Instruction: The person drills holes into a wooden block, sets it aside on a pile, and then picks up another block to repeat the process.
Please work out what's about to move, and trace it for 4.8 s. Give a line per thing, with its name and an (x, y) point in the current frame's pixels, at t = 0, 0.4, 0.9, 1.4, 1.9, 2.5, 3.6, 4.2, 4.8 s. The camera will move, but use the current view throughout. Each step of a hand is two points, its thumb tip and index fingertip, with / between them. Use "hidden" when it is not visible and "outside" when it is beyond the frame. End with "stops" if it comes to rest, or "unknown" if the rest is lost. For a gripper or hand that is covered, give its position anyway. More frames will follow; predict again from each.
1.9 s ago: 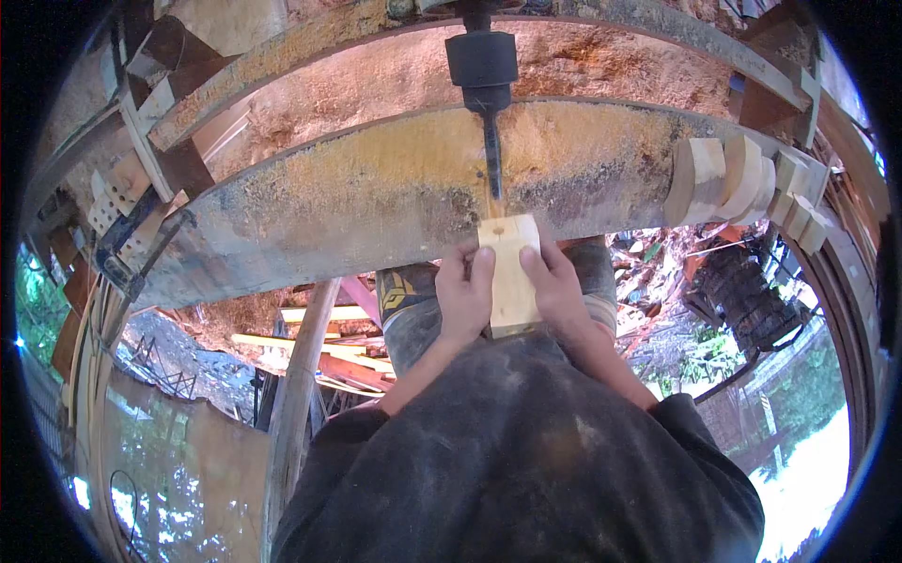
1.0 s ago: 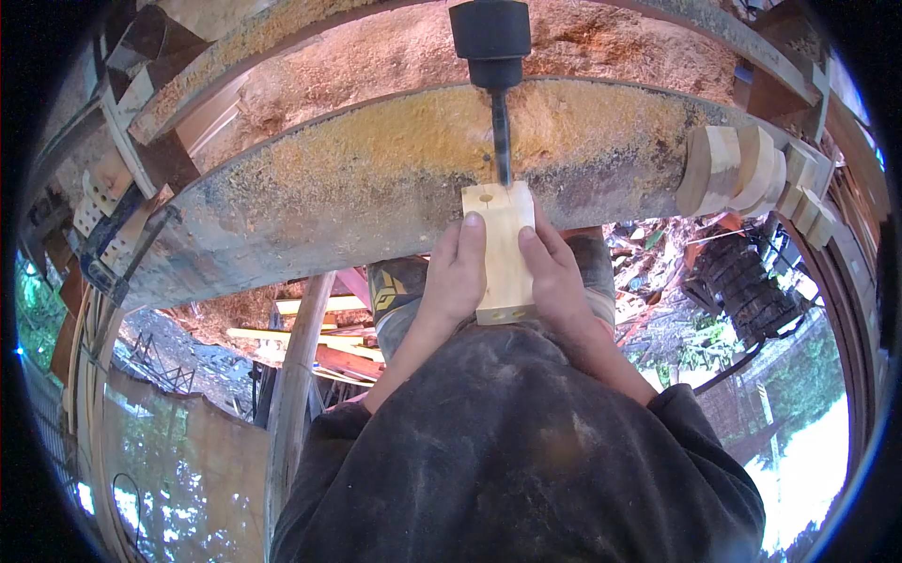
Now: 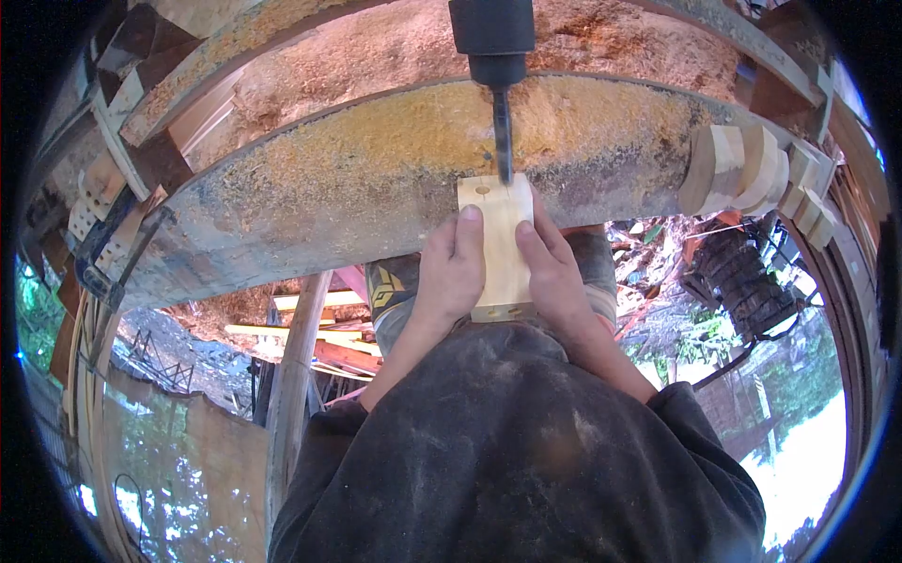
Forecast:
pale curved wooden block: (499, 245) (500, 245) (500, 244) (500, 243) (500, 242) (500, 243) (501, 237) (498, 225) (464, 289)
left hand: (471, 206)/(492, 219) (469, 204)/(493, 217) (471, 202)/(493, 219) (473, 200)/(492, 220) (471, 200)/(489, 220) (472, 198)/(486, 219) (470, 183)/(489, 209) (469, 170)/(478, 199) (413, 285)/(469, 255)
right hand: (520, 222)/(519, 187) (521, 220)/(520, 186) (520, 220)/(518, 186) (519, 217)/(519, 183) (520, 215)/(522, 180) (519, 215)/(526, 177) (518, 201)/(518, 167) (519, 191)/(517, 155) (488, 361)/(519, 281)

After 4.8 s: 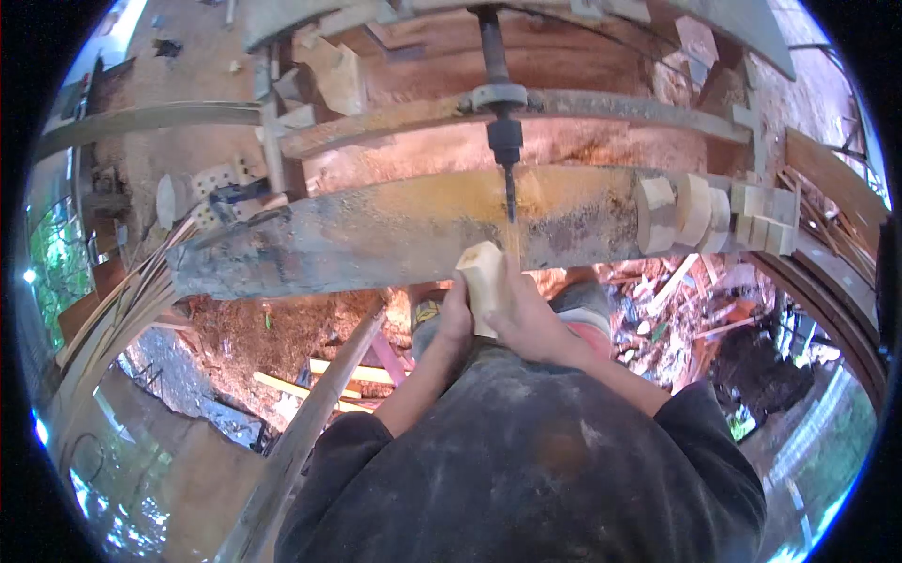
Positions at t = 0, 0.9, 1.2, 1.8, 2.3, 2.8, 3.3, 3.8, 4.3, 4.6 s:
pale curved wooden block: (485, 284) (435, 280) (461, 265) (405, 285) (305, 293) (236, 306) (189, 151) (231, 142) hidden hidden
left hand: (454, 266)/(489, 263) (373, 284)/(409, 260) (429, 311)/(416, 273) (358, 293)/(367, 276) (269, 309)/(286, 295) (223, 310)/(230, 304) (185, 146)/(194, 148) (171, 162)/(176, 161) (224, 281)/(223, 287) (285, 307)/(296, 307)
right hand: (496, 305)/(514, 252) (469, 331)/(456, 259) (480, 307)/(471, 228) (425, 317)/(393, 262) (264, 287)/(282, 289) (290, 285)/(304, 264) (390, 284)/(409, 267) (420, 281)/(437, 271) (448, 288)/(458, 291) (621, 301)/(624, 316)

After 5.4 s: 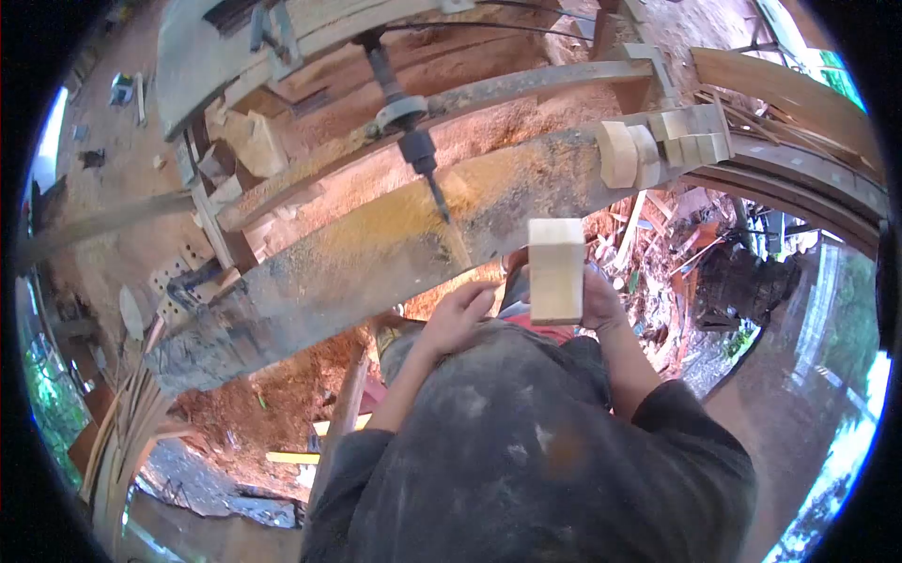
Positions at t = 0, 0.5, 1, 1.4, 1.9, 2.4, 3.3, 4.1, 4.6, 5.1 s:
pale curved wooden block: (557, 270) (485, 301) (487, 288) (473, 265) (471, 257) (468, 256) (464, 248) (464, 245) stops
left hand: (488, 293)/(491, 289) (461, 282)/(463, 287) (422, 279)/(430, 285) (461, 261)/(462, 266) (453, 247)/(462, 253) (449, 246)/(453, 247) (444, 239)/(451, 242) (444, 236)/(450, 239) (444, 239)/(449, 238) (445, 234)/(445, 234)
right hand: (573, 273)/(541, 254) (495, 313)/(479, 283) (499, 300)/(484, 267) (482, 268)/(481, 245) (479, 244)/(479, 233) (472, 238)/(468, 233) (466, 227)/(466, 219) stops

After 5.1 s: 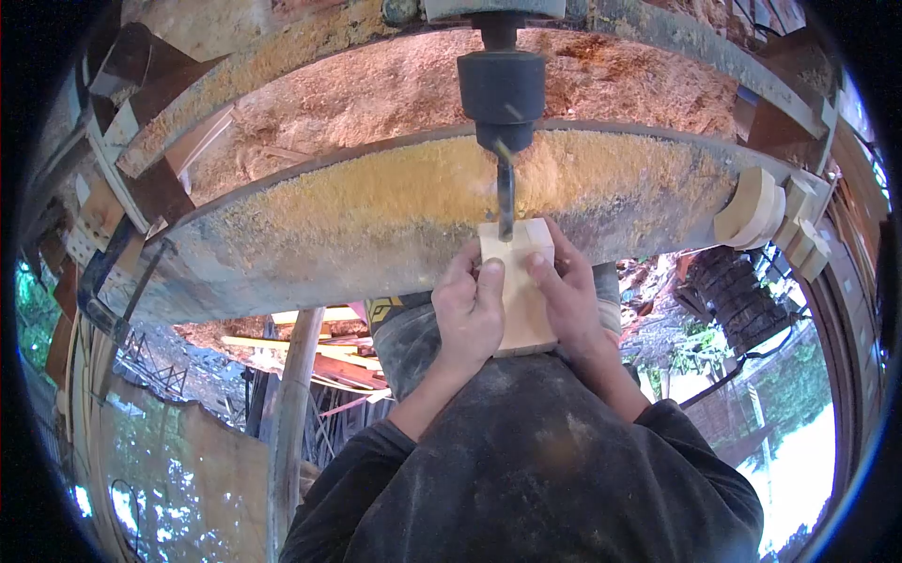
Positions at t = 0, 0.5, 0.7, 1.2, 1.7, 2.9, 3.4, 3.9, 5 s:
pale curved wooden block: (520, 286) (521, 279) (521, 277) (523, 274) (518, 286) (498, 296) stops
left hand: (494, 258)/(491, 242) (497, 254)/(495, 235) (495, 251)/(495, 235) (496, 240)/(496, 222) (489, 254)/(489, 250) (477, 261)/(490, 254) (479, 261)/(488, 248) (481, 258)/(488, 243) (481, 256)/(494, 248)
right hand: (530, 253)/(535, 213) (532, 247)/(536, 211) (532, 243)/(534, 208) (533, 236)/(534, 203) (528, 251)/(526, 218) (520, 259)/(506, 240) (520, 259)/(507, 238) (519, 257)/(507, 237) (518, 255)/(511, 230)

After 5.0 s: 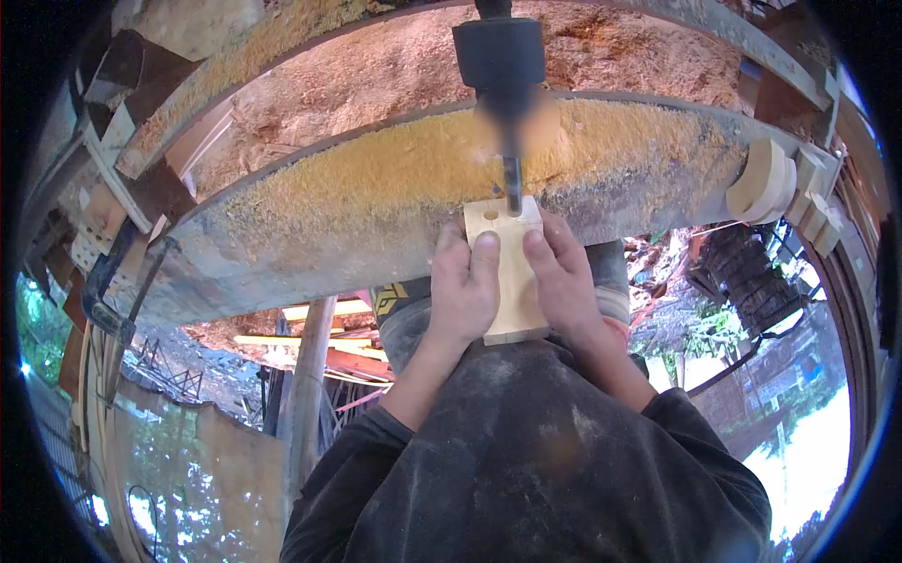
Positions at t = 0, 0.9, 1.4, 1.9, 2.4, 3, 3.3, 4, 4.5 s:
pale curved wooden block: (510, 269) (510, 258) (509, 259) (511, 302) (517, 303) (529, 287) (533, 285) (533, 280) (533, 272)
left hand: (490, 232)/(503, 225) (490, 217)/(501, 212) (485, 210)/(493, 206) (497, 274)/(497, 260) (503, 330)/(478, 284) (523, 292)/(521, 279) (510, 266)/(507, 264) (509, 251)/(511, 249) (505, 242)/(511, 236)
right hand: (528, 230)/(520, 205) (528, 217)/(520, 190) (527, 211)/(515, 193) (526, 277)/(517, 247) (534, 326)/(542, 270) (539, 286)/(551, 228) (543, 268)/(551, 222) (547, 241)/(553, 208) (548, 234)/(550, 204)

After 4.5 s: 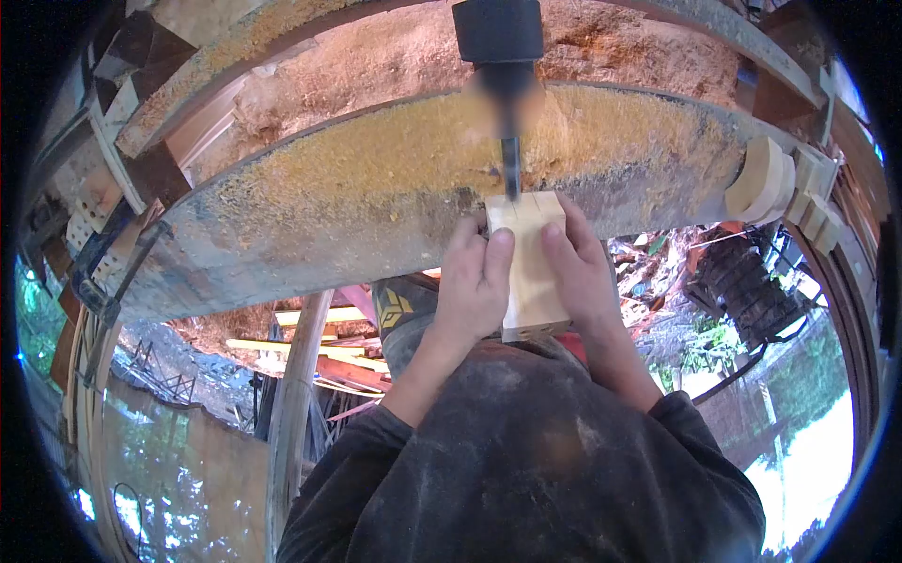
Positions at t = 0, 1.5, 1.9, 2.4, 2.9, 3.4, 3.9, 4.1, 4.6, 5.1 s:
pale curved wooden block: (531, 265) (530, 258) (530, 256) (531, 257) (530, 254) (532, 250) (533, 247) (532, 244) (532, 239) (530, 263)
left hand: (502, 231)/(509, 227) (503, 223)/(508, 215) (504, 223)/(508, 220) (505, 223)/(508, 223) (508, 222)/(508, 223) (511, 216)/(513, 215) (509, 211)/(511, 211) (510, 205)/(514, 207) (508, 197)/(507, 200) (505, 227)/(511, 226)
right hand: (547, 223)/(548, 196) (544, 216)/(545, 187) (545, 217)/(546, 186) (546, 217)/(547, 187) (548, 216)/(548, 187) (548, 216)/(548, 185) (548, 208)/(547, 176) (548, 202)/(546, 175) (546, 198)/(551, 169) (544, 223)/(535, 195)

